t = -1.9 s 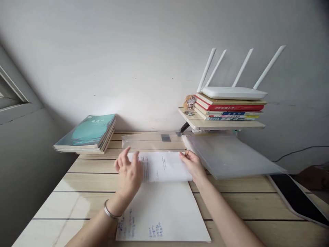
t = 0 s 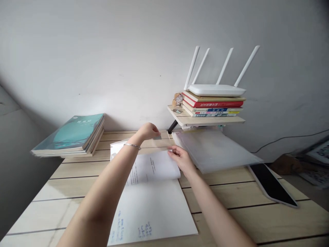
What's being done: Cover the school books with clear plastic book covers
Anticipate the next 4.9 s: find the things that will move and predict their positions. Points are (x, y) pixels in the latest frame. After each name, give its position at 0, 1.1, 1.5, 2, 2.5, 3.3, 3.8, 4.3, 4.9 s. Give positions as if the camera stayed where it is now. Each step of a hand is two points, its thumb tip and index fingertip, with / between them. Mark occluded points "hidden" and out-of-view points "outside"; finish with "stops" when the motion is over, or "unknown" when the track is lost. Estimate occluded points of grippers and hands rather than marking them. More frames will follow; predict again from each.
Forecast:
open school book with white pages: (150, 192) (149, 192) (149, 192) (150, 191) (149, 191) (149, 189) (148, 191) (143, 193) (142, 197)
left hand: (160, 135)/(157, 135) (160, 134)/(160, 138) (160, 134)/(160, 138) (160, 133)/(160, 136) (161, 134)/(161, 138) (130, 135)/(126, 140) (116, 159)/(111, 161) (116, 161)/(113, 159) (114, 168)/(117, 156)
right hand: (168, 152)/(168, 149) (170, 154)/(175, 155) (171, 155)/(176, 156) (171, 159)/(174, 166) (172, 159)/(173, 166) (172, 159)/(176, 167) (172, 161)/(174, 166) (129, 173)/(128, 178) (115, 187)/(110, 183)

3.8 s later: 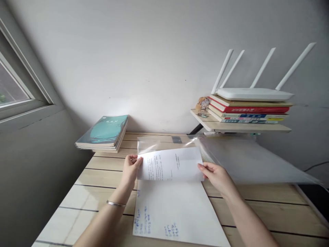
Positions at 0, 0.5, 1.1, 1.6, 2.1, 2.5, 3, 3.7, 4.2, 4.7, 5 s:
left hand: (143, 157)/(136, 158) (142, 158)/(138, 156) (141, 165)/(142, 154) (143, 166)/(143, 153) (144, 169)/(145, 156) (143, 166)/(142, 153) (142, 166)/(139, 151) (140, 168)/(142, 153) (143, 160)/(140, 160) (142, 162)/(140, 167) (143, 162)/(140, 169)
right hand: (198, 165)/(199, 171) (159, 171)/(157, 175) (142, 183)/(137, 178) (141, 183)/(139, 180) (141, 179)/(139, 176) (186, 175)/(189, 168) (201, 166)/(201, 172) stops

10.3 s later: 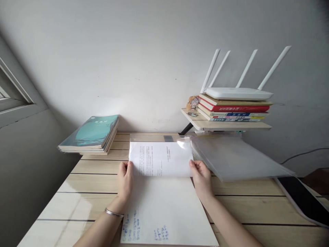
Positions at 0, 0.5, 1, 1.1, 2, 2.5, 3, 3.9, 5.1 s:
clear plastic book cover: (160, 139) (160, 141) (161, 140) (161, 141) (160, 141) (160, 140) (160, 140) (159, 142) (159, 145)
left hand: (131, 160)/(130, 168) (132, 160)/(130, 167) (132, 160)/(131, 167) (132, 161)/(130, 167) (132, 159)/(129, 167) (132, 159)/(129, 166) (131, 160)/(127, 168) (129, 166)/(133, 152) (134, 170)/(137, 154)
right hand: (191, 161)/(192, 165) (189, 162)/(192, 167) (190, 162)/(192, 167) (190, 162)/(193, 168) (190, 162)/(193, 169) (190, 162)/(193, 169) (190, 163)/(193, 168) (137, 184)/(131, 172) (140, 179)/(127, 171)

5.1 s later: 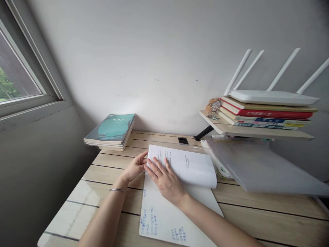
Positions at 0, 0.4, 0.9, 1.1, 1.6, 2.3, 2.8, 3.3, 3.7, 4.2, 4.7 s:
clear plastic book cover: (177, 145) (178, 145) (178, 143) (172, 140) (175, 139) (175, 140) (176, 139) (182, 138) (181, 137) (179, 139) (178, 140)
left hand: (152, 167)/(154, 152) (151, 167)/(154, 152) (152, 168)/(155, 153) (150, 167)/(153, 151) (149, 167)/(151, 149) (150, 168)/(154, 153) (150, 164)/(149, 156) (151, 161)/(147, 162) (152, 158)/(147, 164) (150, 157)/(147, 162) (149, 157)/(146, 162)
right hand: (157, 177)/(145, 167) (158, 173)/(147, 163) (159, 174)/(147, 165) (179, 166)/(176, 159) (207, 163)/(209, 170) (208, 163)/(210, 170) (209, 163)/(208, 170) stops

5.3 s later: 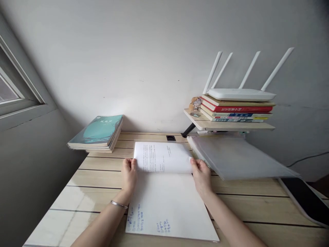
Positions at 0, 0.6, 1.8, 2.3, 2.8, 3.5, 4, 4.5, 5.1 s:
left hand: (134, 157)/(133, 164) (135, 156)/(130, 151) (180, 133)/(181, 137) (180, 133)/(182, 137) (181, 133)/(181, 137) (177, 134)/(174, 138) (130, 145)/(133, 148) (135, 148)/(138, 147) (132, 162)/(137, 146)
right hand: (192, 158)/(192, 164) (191, 159)/(192, 163) (193, 157)/(192, 162) (191, 157)/(192, 164) (190, 161)/(197, 169) (190, 162)/(196, 170) (189, 163)/(194, 170) (152, 176)/(151, 179) (135, 172)/(133, 174)

